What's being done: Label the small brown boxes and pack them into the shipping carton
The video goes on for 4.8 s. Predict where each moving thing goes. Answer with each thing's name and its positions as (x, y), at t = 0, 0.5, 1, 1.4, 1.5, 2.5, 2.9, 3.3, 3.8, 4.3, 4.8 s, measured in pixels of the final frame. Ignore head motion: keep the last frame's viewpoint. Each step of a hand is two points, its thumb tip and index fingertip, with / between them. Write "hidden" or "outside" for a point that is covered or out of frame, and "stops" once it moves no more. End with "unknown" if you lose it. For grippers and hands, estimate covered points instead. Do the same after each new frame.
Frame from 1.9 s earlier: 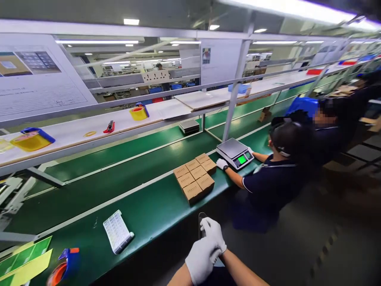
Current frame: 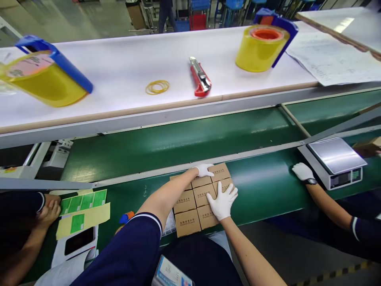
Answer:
small brown box: (224, 186) (219, 189) (216, 190) (221, 190) stops
sheet of silver labels: (170, 223) (170, 223) (170, 223) (163, 217) (163, 215) (127, 246) (133, 250) (136, 250) (131, 253) (127, 254) (137, 237)
left hand: (214, 176)/(215, 167) (175, 185)/(172, 176) (179, 219)/(173, 211) (156, 212)/(152, 205) (154, 204)/(147, 198) (124, 258)/(124, 239) (126, 254)/(131, 250) (125, 255)/(131, 250) (120, 252)/(128, 253) (125, 248)/(130, 252) (131, 235)/(138, 226)
right hand: (210, 192)/(221, 182) (221, 190)/(227, 181) (216, 175)/(221, 166) (215, 190)/(220, 182) (206, 212)/(210, 213) (128, 254)/(127, 251) (132, 255)/(131, 251) (134, 251)/(136, 245) (132, 248)/(130, 249) (127, 247)/(115, 235) (142, 223)/(138, 212)

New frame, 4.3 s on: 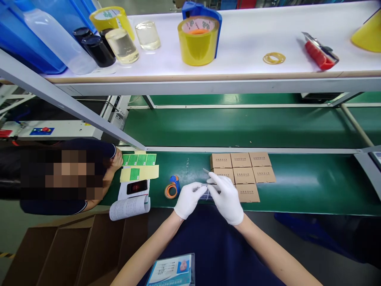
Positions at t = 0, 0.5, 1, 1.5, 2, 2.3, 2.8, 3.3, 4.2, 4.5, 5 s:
sheet of silver labels: (206, 192) (206, 186) (196, 177) (196, 177) (197, 177) (196, 178) (196, 181) (196, 181) (205, 186) (206, 193) (206, 195)
left hand: (206, 187)/(207, 192) (206, 181)/(206, 178) (194, 171)/(195, 170) (194, 170)/(195, 170) (195, 170)/(195, 170) (194, 171)/(195, 171) (194, 176)/(194, 175) (193, 176)/(193, 175) (202, 186)/(198, 174) (203, 190)/(204, 188) (203, 190)/(203, 191)
right hand: (213, 185)/(208, 173) (216, 174)/(213, 166) (226, 152)/(225, 146) (225, 153)/(222, 148) (224, 153)/(220, 148) (233, 155)/(234, 153) (227, 168)/(226, 172) (227, 169)/(225, 171) (210, 186)/(207, 181) (210, 191)/(206, 189) (212, 191)/(212, 190)

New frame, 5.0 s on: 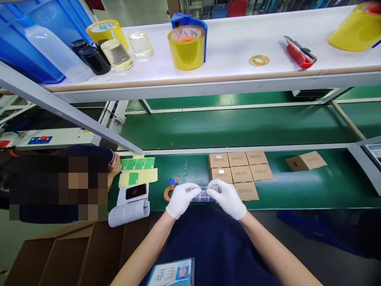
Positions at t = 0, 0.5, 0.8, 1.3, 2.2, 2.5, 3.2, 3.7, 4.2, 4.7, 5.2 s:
sheet of silver labels: (204, 194) (204, 193) (204, 194) (201, 195) hidden hidden (193, 183) (201, 175) (203, 172) (201, 174) (201, 176)
right hand: (209, 190)/(210, 189) (218, 187)/(213, 188) (213, 187)/(210, 175) (208, 188)/(207, 173) (231, 185)/(230, 174) (230, 186)/(228, 174) (242, 180)/(247, 169) (245, 151)/(243, 144) (241, 151)/(238, 146) (243, 151)/(246, 147) (245, 165)/(245, 169)

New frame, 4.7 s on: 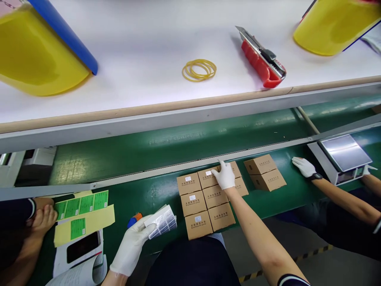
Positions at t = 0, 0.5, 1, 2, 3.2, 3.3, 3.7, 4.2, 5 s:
sheet of silver labels: (162, 222) (162, 225) (161, 226) (161, 253) (158, 265) (157, 267) (153, 275) (151, 281) (166, 242)
left hand: (155, 223)/(158, 214) (156, 228)/(158, 217) (154, 229)/(157, 218) (155, 256)/(157, 232) (152, 259)/(156, 255) (152, 258)/(156, 254) (153, 260)/(159, 257) (161, 277)/(165, 256) (158, 245)/(159, 229)
right hand: (215, 170)/(217, 163) (218, 189)/(218, 193) (217, 190)/(216, 193) (170, 248)/(168, 238) (175, 252)/(172, 252) (174, 257)/(170, 257) (167, 262)/(156, 253) (161, 267)/(150, 260) (227, 211)/(224, 197)

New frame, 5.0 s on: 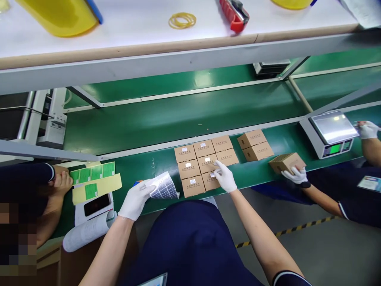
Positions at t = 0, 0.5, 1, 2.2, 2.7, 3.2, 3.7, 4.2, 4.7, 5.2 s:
small brown box: (286, 164) (286, 164) (286, 164) (286, 164) (286, 164) (286, 164) (286, 164) (261, 164) (232, 174) (232, 175)
sheet of silver labels: (163, 187) (164, 185) (164, 184) (169, 170) (167, 171) (168, 171) (167, 172) (167, 174) (168, 176) (170, 177)
left hand: (156, 185)/(157, 179) (158, 185)/(158, 179) (158, 184)/(158, 179) (165, 169)/(161, 168) (161, 172)/(158, 169) (163, 173)/(159, 169) (163, 174)/(158, 171) (160, 176)/(158, 172) (162, 176)/(162, 172) (165, 179)/(164, 174)
right hand: (217, 173)/(215, 162) (217, 173)/(214, 162) (220, 170)/(226, 156) (223, 136)/(219, 131) (235, 137)/(235, 138) (229, 150)/(228, 153) (227, 151)/(227, 154) (264, 150)/(271, 149) (241, 163)/(243, 162) (255, 142)/(259, 135)

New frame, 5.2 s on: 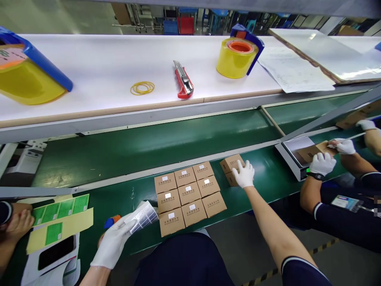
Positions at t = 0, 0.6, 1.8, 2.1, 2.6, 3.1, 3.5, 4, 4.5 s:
small brown box: (232, 164) (219, 166) stops
small brown box: (234, 179) (221, 182) (227, 181) stops
sheet of silver labels: (143, 217) (143, 216) (102, 274) (103, 265) (99, 264) (90, 277) (97, 277) (141, 226) (147, 223)
left hand: (136, 220)/(137, 213) (136, 218)/(139, 211) (98, 267)/(103, 264) (97, 261)/(104, 257) (96, 254)/(107, 249) (98, 258)/(114, 250) (110, 267)/(124, 247) (134, 227)/(134, 217) (140, 225)/(136, 219)
right hand: (234, 170)/(238, 162) (220, 172)/(224, 165) (112, 260)/(114, 264) (113, 255)/(116, 252) (116, 255)/(108, 252) (104, 265)/(81, 258) (111, 265)/(89, 259) (220, 199)/(220, 185) (218, 196)/(215, 184)

